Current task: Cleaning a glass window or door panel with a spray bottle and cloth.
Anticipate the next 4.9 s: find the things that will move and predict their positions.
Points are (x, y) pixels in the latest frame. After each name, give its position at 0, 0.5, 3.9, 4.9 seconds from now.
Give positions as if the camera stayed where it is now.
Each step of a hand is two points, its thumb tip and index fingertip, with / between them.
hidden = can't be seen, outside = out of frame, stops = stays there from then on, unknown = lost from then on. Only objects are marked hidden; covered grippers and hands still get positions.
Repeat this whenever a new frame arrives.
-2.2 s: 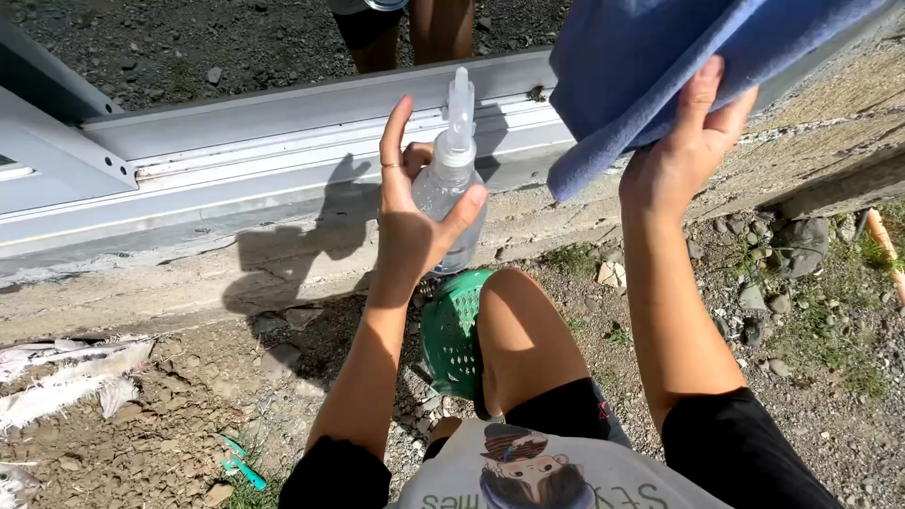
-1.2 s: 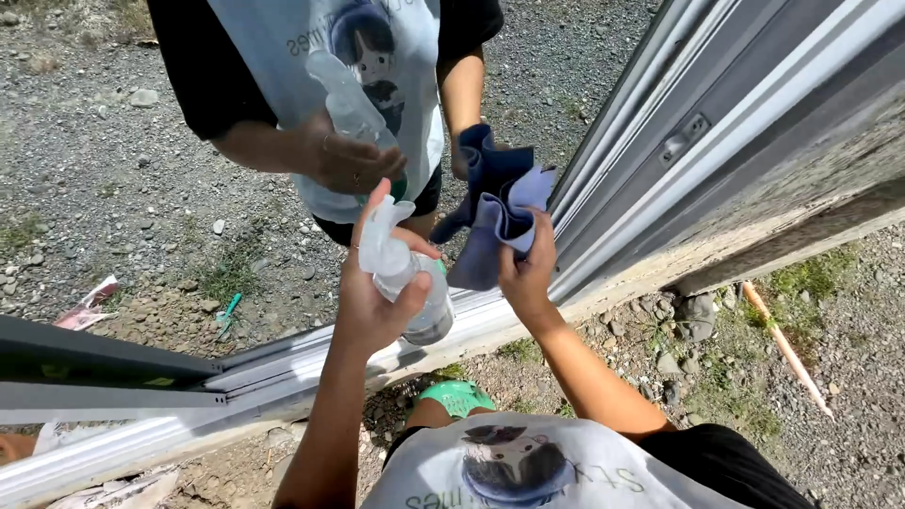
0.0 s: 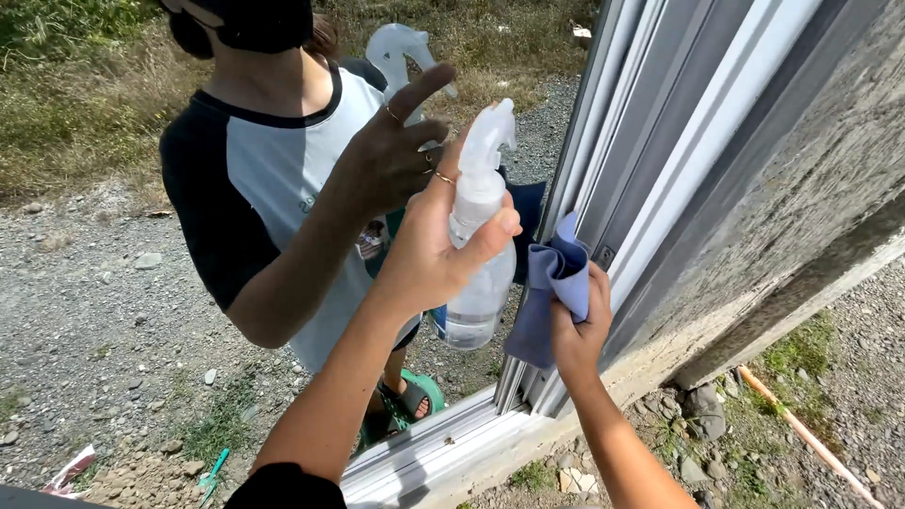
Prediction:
clear plastic spray bottle: (479, 240) (494, 198) (457, 241) (396, 186)
blue cleaning cloth: (552, 290) (574, 246) hidden (500, 64)
left hand: (510, 223)/(482, 128) (533, 158)/(531, 89) (484, 214)/(477, 157) (420, 146)/(430, 96)
right hand: (557, 297)/(563, 266) (566, 252)/(593, 220) unknown

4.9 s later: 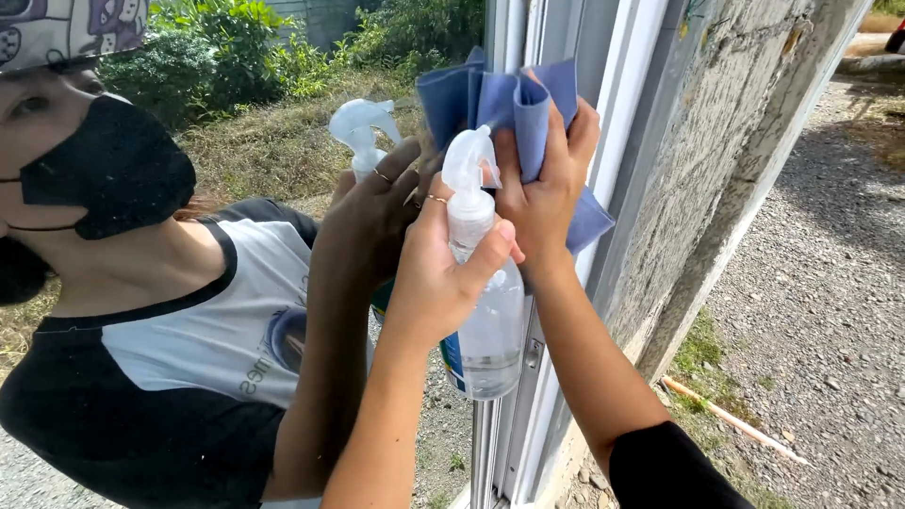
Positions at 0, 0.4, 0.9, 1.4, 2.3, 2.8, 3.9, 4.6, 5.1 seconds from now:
clear plastic spray bottle: (482, 276) (478, 265) (478, 277) (491, 271) (640, 310) (666, 344) (655, 301) (596, 317) (600, 317)
blue cleaning cloth: (537, 141) (527, 107) (527, 126) (574, 159) (641, 204) (649, 264) (675, 299) (640, 234) (619, 268)
left hand: (509, 229)/(494, 181) (506, 219)/(490, 179) (507, 233)/(489, 174) (521, 232)/(502, 172) (667, 278)/(628, 225) (687, 315)/(645, 264) (682, 258)/(638, 214) (625, 286)/(583, 235) (631, 297)/(589, 240)
right hand: (503, 130)/(532, 85) (494, 78)/(525, 39) (496, 71)/(535, 51) unknown

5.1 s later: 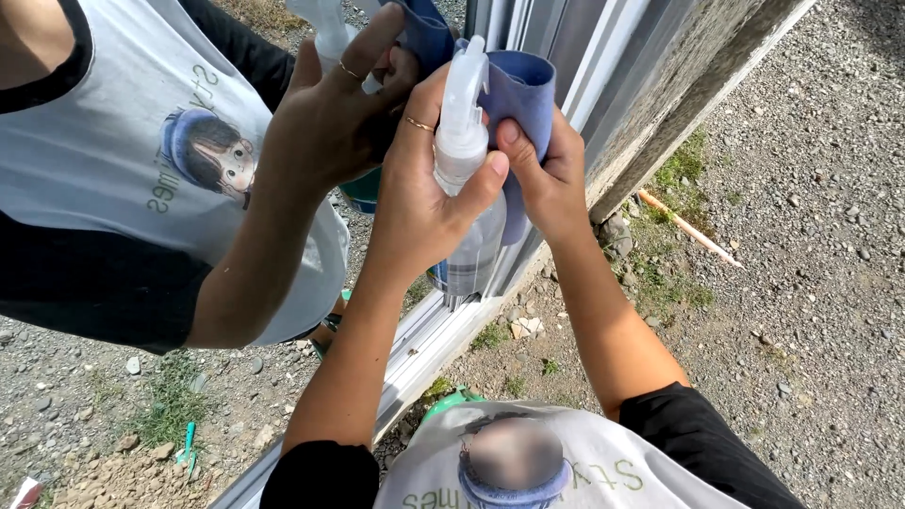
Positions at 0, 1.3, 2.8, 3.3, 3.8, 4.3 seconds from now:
clear plastic spray bottle: (467, 184) (544, 183) (542, 209) (527, 194) (541, 193) (552, 199)
blue cleaning cloth: (520, 113) (564, 99) (376, 162) (404, 178) (380, 182) (368, 144)
left hand: (505, 162)/(466, 81) (568, 171)/(501, 96) (475, 89)/(492, 22) (498, 138)/(508, 80) (433, 140)/(450, 71) (502, 65)/(509, 20)
right hand: (506, 130)/(503, 102) (533, 201)/(576, 121) (557, 184)/(557, 110) (518, 185)/(522, 97) (522, 179)/(534, 99) (536, 181)/(549, 123)

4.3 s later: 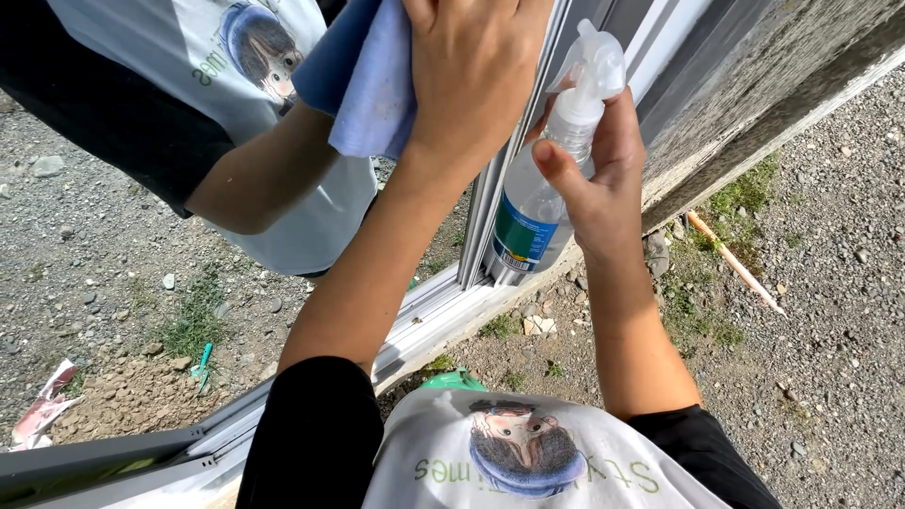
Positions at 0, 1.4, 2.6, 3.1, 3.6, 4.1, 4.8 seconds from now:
clear plastic spray bottle: (550, 167) (545, 214) (529, 239) (517, 234) (514, 229) (504, 242) (511, 232)
blue cleaning cloth: (385, 78) (436, 157) (429, 195) (410, 199) (411, 139) (402, 148) (446, 176)
left hand: (532, 20)/outside (471, 148)/(499, 111) (484, 169)/(491, 122) (462, 173)/(477, 126) (485, 112)/(499, 73) (458, 97)/(465, 62) (423, 165)/(407, 120)
right hand: (535, 142)/(566, 87) (526, 201)/(543, 144) (513, 224)/(526, 172) (503, 222)/(521, 160) (507, 215)/(526, 159) (492, 226)/(509, 166) (497, 223)/(518, 165)

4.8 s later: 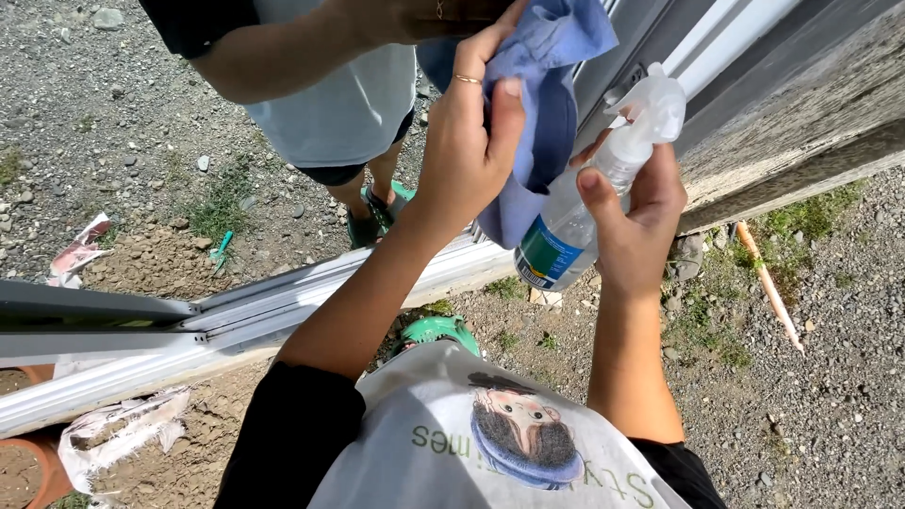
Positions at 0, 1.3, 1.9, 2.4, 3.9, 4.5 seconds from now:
clear plastic spray bottle: (590, 187) (568, 191) (576, 192) (584, 185) (640, 176) (652, 204)
blue cleaning cloth: (540, 106) (523, 57) (528, 57) (518, 72) (557, 105) (589, 96)
left hand: (519, 87)/(518, 30) (551, 66)/(582, 9) (558, 76)/(578, 20) (553, 84)/(586, 25) (594, 106)/(629, 70) (601, 89)/(647, 45)
right hand: (580, 171)/(619, 116) (558, 176)/(586, 124) (569, 176)/(604, 122) (574, 174)/(613, 118) (638, 162)/(670, 115) (642, 199)/(667, 143)

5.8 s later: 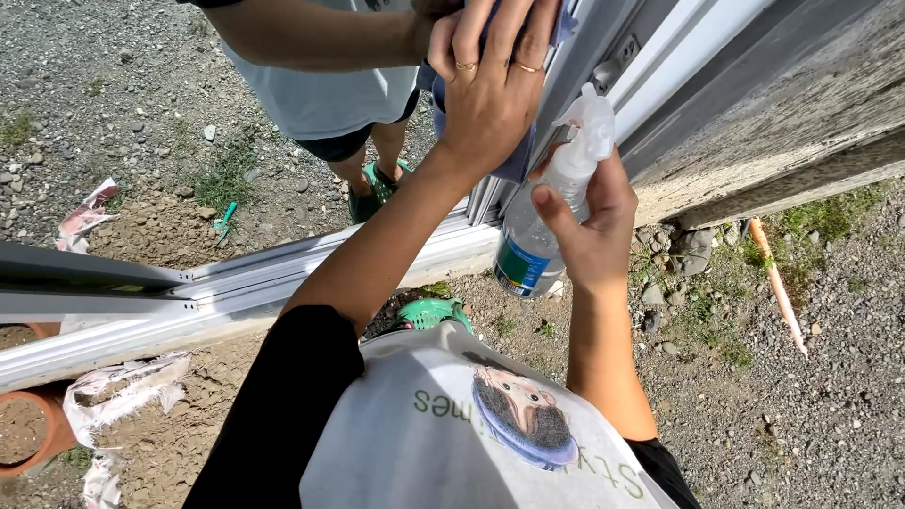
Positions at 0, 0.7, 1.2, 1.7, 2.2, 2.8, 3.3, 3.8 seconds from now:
clear plastic spray bottle: (549, 201) (560, 187) (563, 178) (558, 191) (558, 188) (545, 191) (547, 194) (556, 182)
blue cleaning cloth: (506, 71) (490, 83) (481, 125) (473, 124) (465, 123) (469, 88) (519, 89) (517, 85)
left hand: (528, 61)/(546, 4) (521, 91)/(536, 35) (535, 57)/(545, 13) unknown
right hand: (534, 189)/(571, 128) (547, 175)/(587, 116) (552, 172)/(594, 111) (544, 175)/(584, 115) (549, 178)/(588, 113) (531, 174)/(562, 124) (536, 172)/(567, 127) (546, 168)/(578, 125)

